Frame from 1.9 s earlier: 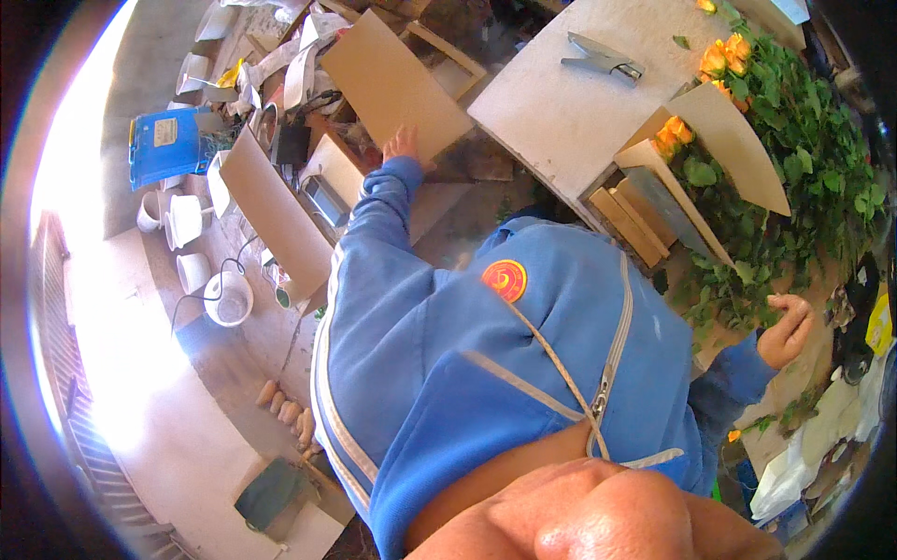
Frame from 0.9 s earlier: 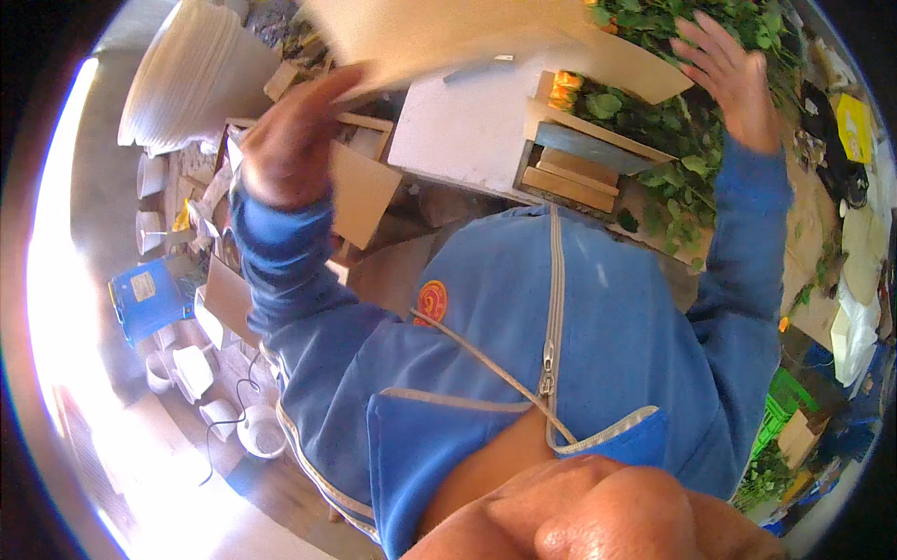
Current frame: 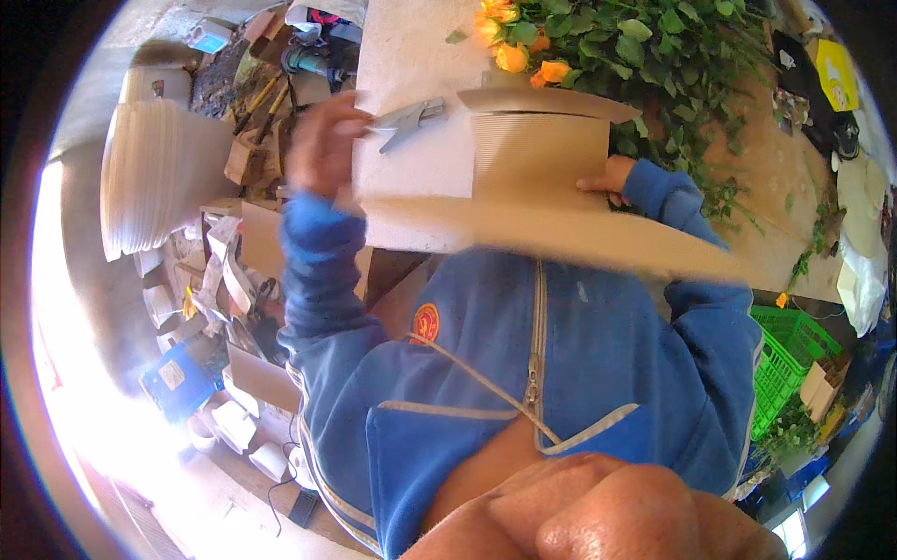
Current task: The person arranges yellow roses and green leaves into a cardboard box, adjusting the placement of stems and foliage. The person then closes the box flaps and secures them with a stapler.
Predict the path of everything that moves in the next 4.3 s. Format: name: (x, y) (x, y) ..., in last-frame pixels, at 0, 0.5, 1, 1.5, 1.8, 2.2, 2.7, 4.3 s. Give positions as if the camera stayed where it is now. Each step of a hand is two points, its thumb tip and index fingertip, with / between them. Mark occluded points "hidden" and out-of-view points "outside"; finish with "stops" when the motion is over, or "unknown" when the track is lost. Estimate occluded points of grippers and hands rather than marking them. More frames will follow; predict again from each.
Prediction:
corrugated cardboard sheet: (544, 210) (540, 198) (525, 245) (539, 252) (539, 258) (538, 254) (541, 266) (536, 263)
yellow rose with leafy stem: hidden hidden hidden hidden hidden hidden (555, 132) (554, 192)
left hand: (353, 141)/(369, 108) (485, 188)/(491, 161) (483, 189)/(493, 162) (489, 195)/(501, 171) (521, 205)/(542, 184) (523, 206)/(545, 184) (524, 192)/(544, 178) (507, 202)/(508, 184)
right hand: (581, 186)/(586, 186) (601, 183)/(583, 165) (538, 194)/(516, 145) (527, 204)/(518, 144) (577, 177)/(540, 151) (598, 4)/outside (678, 93)/(662, 65) (690, 22)/(681, 7)

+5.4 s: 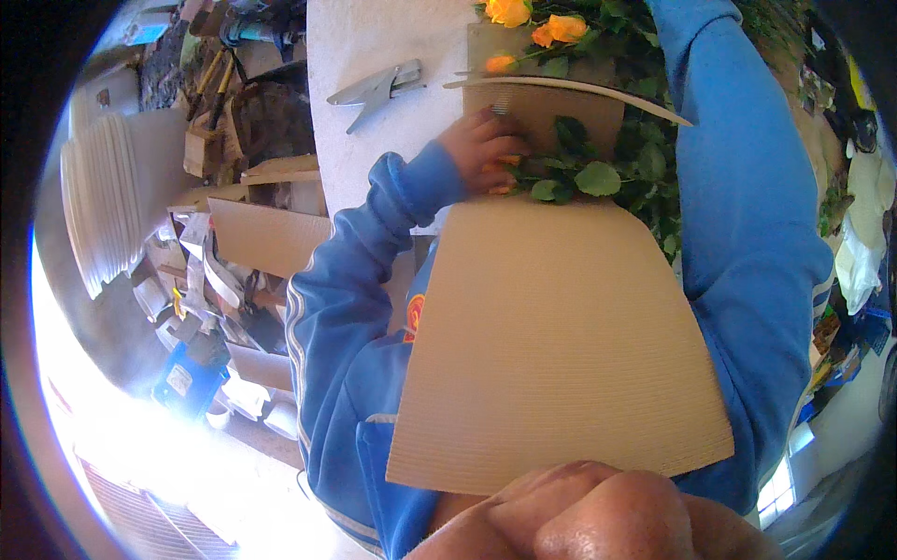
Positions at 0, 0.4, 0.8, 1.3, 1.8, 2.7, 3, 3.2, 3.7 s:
left hand: (507, 177)/(529, 151) (505, 177)/(522, 155) (508, 176)/(526, 153) (504, 176)/(521, 159) (517, 157)/(521, 141) (508, 152)/(518, 130) (512, 152)/(524, 122) (515, 154)/(521, 116) (516, 155)/(517, 116)
right hand: outside outside outside outside outside (573, 187)/(562, 154) (607, 6)/outside (611, 41)/(598, 15) outside

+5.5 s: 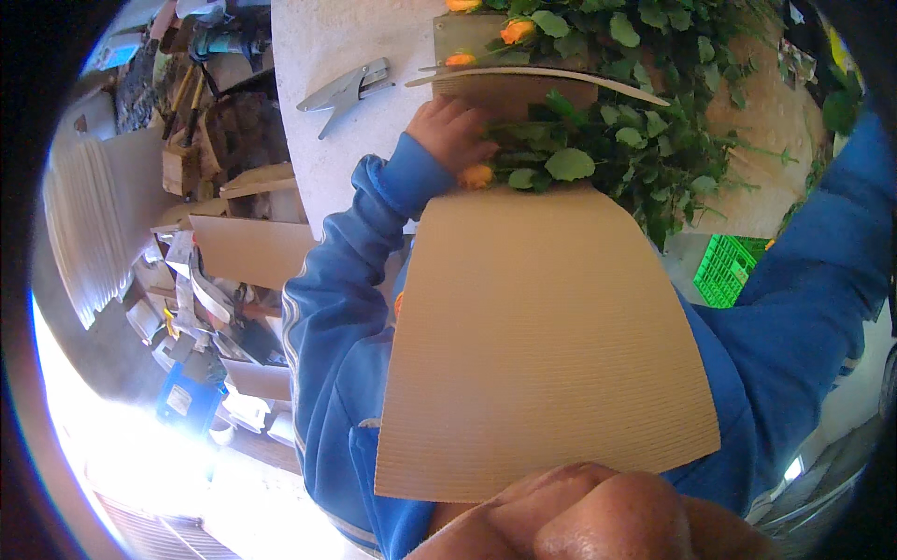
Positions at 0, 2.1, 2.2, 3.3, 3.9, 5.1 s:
yellow rose with leafy stem: (841, 91) (516, 112) (516, 112) (547, 127) (547, 127) hidden
yellow rose with leafy stem: hidden hidden hidden hidden (530, 92) (492, 87)
right hand: outside (506, 106)/(499, 92) (505, 105)/(498, 92) unknown

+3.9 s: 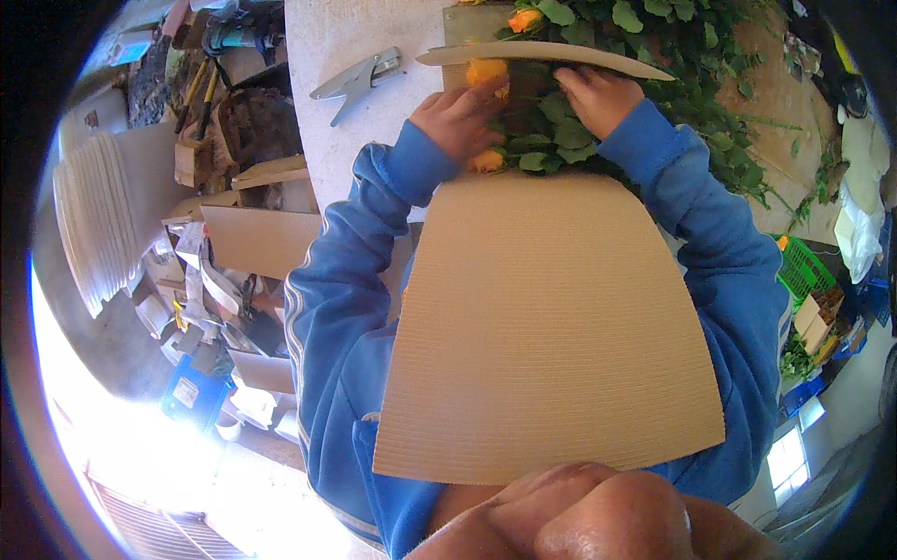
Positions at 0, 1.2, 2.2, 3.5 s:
corrugated cardboard sheet: (541, 272) (541, 272) (562, 58) (546, 123)
yellow rose with leafy stem: (540, 80) (502, 75) hidden hidden
left hand: (497, 137)/(502, 101) (492, 134)/(504, 100) (499, 118)/(506, 94) (497, 162)/(518, 129)
right hand: (569, 84)/(561, 73) (513, 85)/(503, 63) (498, 158)/(461, 104) (659, 233)/(576, 195)

